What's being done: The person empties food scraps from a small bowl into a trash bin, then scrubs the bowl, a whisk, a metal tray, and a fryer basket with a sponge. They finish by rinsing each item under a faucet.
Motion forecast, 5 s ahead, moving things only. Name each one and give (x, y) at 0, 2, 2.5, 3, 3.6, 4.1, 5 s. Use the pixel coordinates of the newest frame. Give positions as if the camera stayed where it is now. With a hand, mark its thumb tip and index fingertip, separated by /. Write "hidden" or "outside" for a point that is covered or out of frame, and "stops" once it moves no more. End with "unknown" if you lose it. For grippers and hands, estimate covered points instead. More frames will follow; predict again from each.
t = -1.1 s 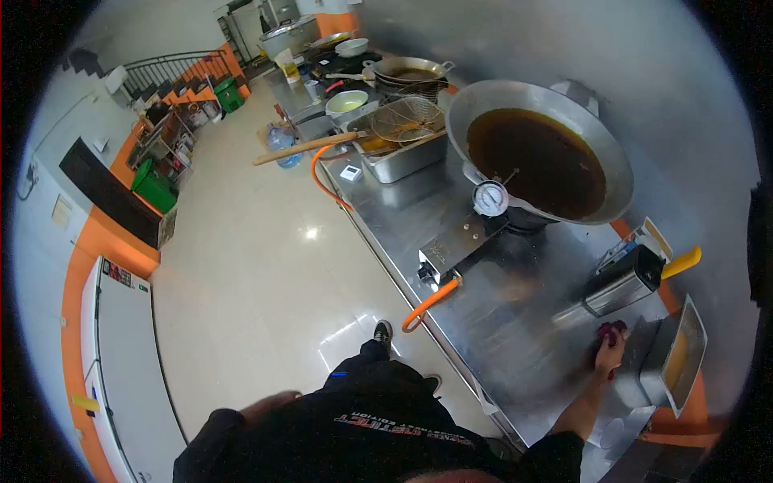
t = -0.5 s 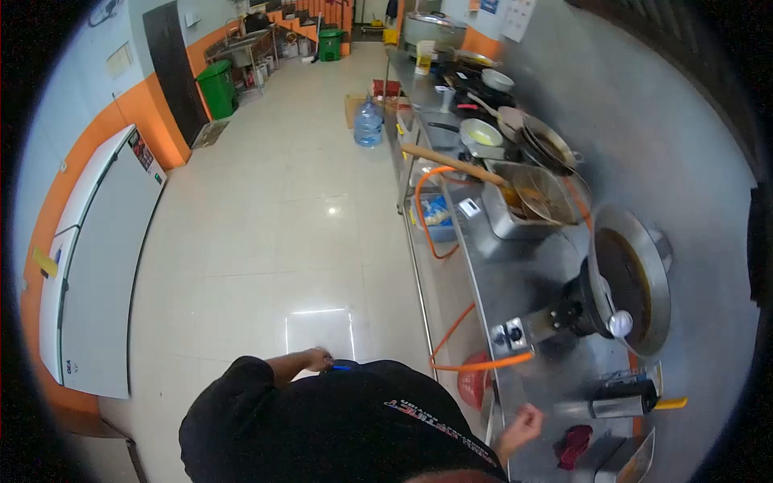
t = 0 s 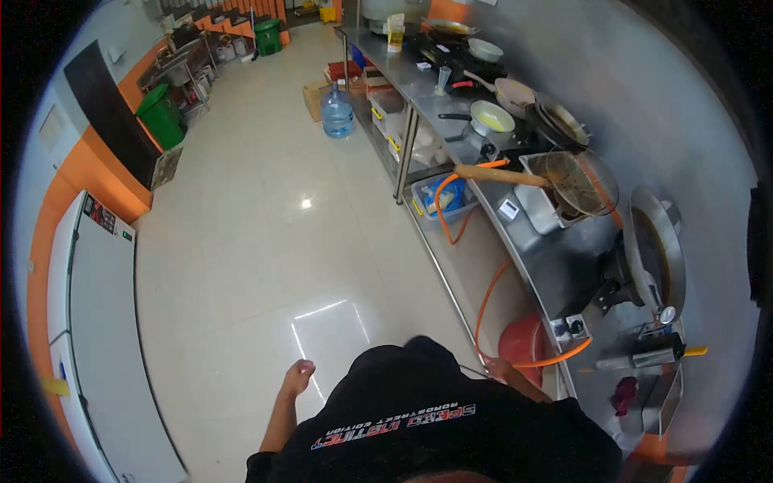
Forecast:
left hand: (312, 364)/(311, 362) (205, 131)/(206, 134) (206, 65)/(206, 66) (201, 76)/(202, 77) (181, 53)/(180, 53) stops
right hand: (480, 365)/(481, 369) (283, 59)/(285, 61) (276, 64)/(277, 64) (258, 41)/(259, 42) (249, 47)/(250, 48) (210, 37)/(210, 38) (183, 70)/(182, 71)

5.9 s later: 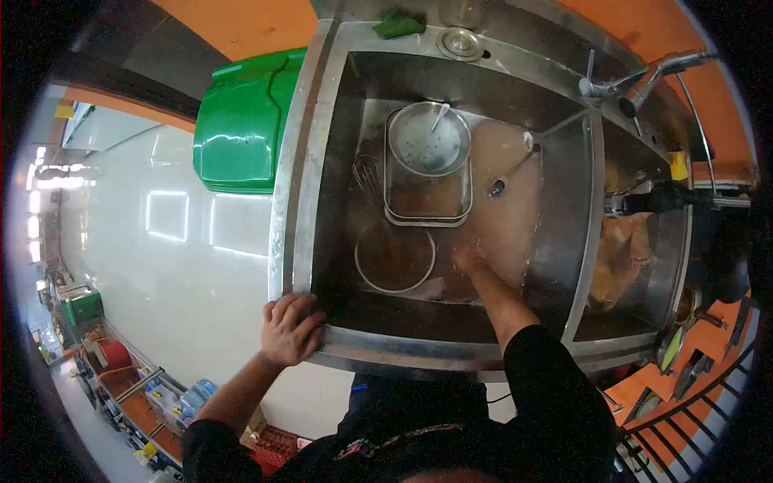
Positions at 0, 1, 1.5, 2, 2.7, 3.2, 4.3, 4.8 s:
small metal strainer bowl: hidden hidden hidden hidden (490, 248) (473, 204) (459, 221) (526, 311)
clear plastic scrap: (428, 290) (428, 290) (428, 290) (428, 290) (428, 290) (428, 290) hidden (458, 261)
left hand: (317, 327)/(320, 312) (317, 325)/(321, 312) (315, 325)/(321, 311) (315, 323)/(319, 310) (316, 327)/(319, 313) (315, 330)/(316, 317) (376, 316)/(386, 306) (456, 277)/(460, 267)
right hand: (454, 253)/(460, 247) (439, 221)/(444, 212) (440, 217)/(444, 206) (443, 233)/(443, 219) (494, 266)/(488, 259) (474, 223)/(475, 218) (464, 240)/(466, 233) (521, 330)/(524, 327)

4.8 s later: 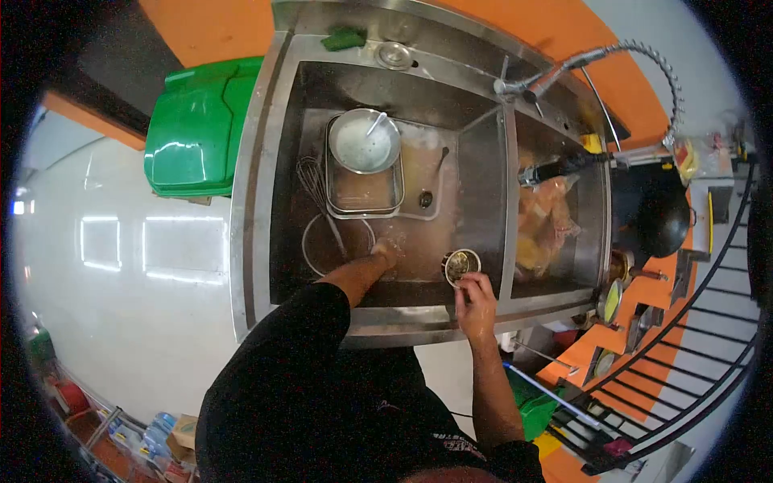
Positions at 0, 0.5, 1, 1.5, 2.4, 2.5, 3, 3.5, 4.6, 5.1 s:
small metal strainer bowl: (461, 267) (445, 280) (367, 250) (301, 174) (197, 128) (198, 130) (217, 171) (218, 171) (216, 170) (372, 233)
clear plastic scrap: (394, 245) (417, 260) (347, 285) hidden hidden hidden hidden hidden hidden hidden
left hand: (393, 261)/(396, 252) (417, 256)/(416, 253) (347, 289)/(352, 265) (124, 291)/(121, 279) (124, 294)/(124, 286) (125, 297)/(125, 289) (131, 320)/(132, 316) (167, 119)/(169, 99) (145, 204)/(143, 202) (139, 305)/(140, 305)
right hand: (460, 285)/(463, 280) (451, 310)/(453, 305) (357, 309)/(359, 303) (260, 206)/(263, 199) (165, 143)/(168, 136) (179, 133)/(184, 129) (218, 167)/(215, 172) (225, 162)/(221, 175) (212, 171)/(214, 177) (355, 248)/(359, 245)

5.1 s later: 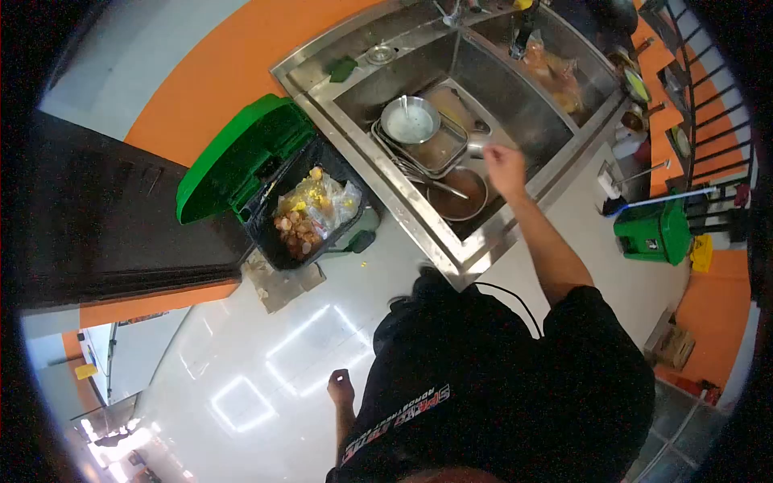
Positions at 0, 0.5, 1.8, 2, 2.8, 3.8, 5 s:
small metal strainer bowl: (478, 145) (479, 120) (451, 99) stops
clear plastic scrap: hidden (490, 145) (496, 130) (492, 109) (475, 116) (440, 166) hidden
left hand: (344, 366)/(344, 368) (435, 212)/(404, 203) (436, 208)/(404, 201) (418, 234)/(385, 236) (374, 430)/(358, 433) (356, 405)/(350, 405) (456, 230)/(425, 236)
right hand: (483, 147)/(482, 148) (492, 123)/(497, 124) (499, 124)/(498, 124) (499, 108)/(497, 106) (480, 114)/(483, 110) (444, 167)/(448, 163) (639, 168)/(637, 167)

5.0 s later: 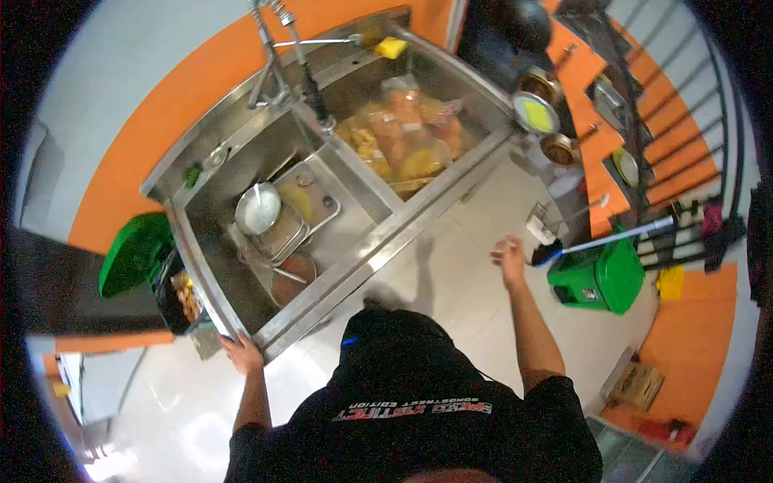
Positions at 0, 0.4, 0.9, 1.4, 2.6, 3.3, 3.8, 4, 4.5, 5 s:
round dish of blue soap: (535, 114) (532, 114) (534, 118) (517, 127) (387, 200) (381, 197) stops
yellow-green sponge: (537, 115) (536, 114) (536, 121) (521, 130) (392, 197) (383, 203) (392, 207) (389, 204) (387, 198) (330, 185)
steel mixing bowl: (257, 208) (257, 208) (257, 208) (257, 208) (257, 208) (257, 208) (255, 208) (253, 216) (260, 229) (247, 233)
metal spoon: (258, 194) (258, 194) (258, 194) (258, 194) (258, 194) (258, 194) (255, 194) (263, 197) (267, 217) (274, 246)
left hand: (239, 329)/(218, 332) (234, 327)/(216, 331) (301, 318)/(278, 331) (327, 309)/(302, 326) (366, 223)/(357, 220) (278, 214)/(272, 221) (253, 223)/(246, 225) (248, 234)/(241, 232) (251, 255)/(247, 246) (246, 259)/(241, 257)
right hand: (503, 238)/(505, 234) (543, 126)/(537, 130) (541, 123)/(541, 124) (531, 136)/(534, 130) (409, 207)/(413, 193) (367, 213)/(365, 178) (376, 215)/(372, 182) (373, 213)/(371, 181) (370, 209)/(365, 178) (315, 200)/(305, 170)

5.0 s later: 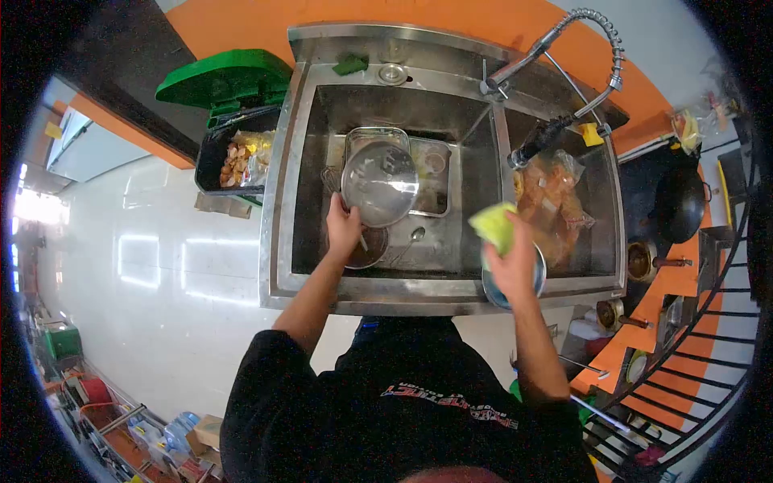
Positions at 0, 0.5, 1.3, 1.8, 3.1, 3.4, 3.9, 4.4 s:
yellow-green sponge: (494, 225) (384, 188) (397, 184) (426, 207) (439, 200) (456, 204) (433, 200) (407, 215)
steel mixing bowl: (379, 184) (398, 209) (379, 200) (380, 220) (419, 207) (429, 215) (413, 215) (391, 236)
left hand: (356, 206)/(352, 198) (376, 235)/(368, 224) (368, 223)/(356, 208) (385, 218)/(401, 213) (400, 208)/(402, 205) (410, 211)/(407, 205) (397, 210)/(389, 205) (377, 226)/(371, 222)
right hand: (491, 242)/(509, 212) (389, 190)/(381, 173) (409, 196)/(400, 177) (424, 185)/(405, 188) (442, 209)/(448, 186) (458, 211)/(461, 192) (438, 196)/(439, 187) (414, 213)/(409, 198)

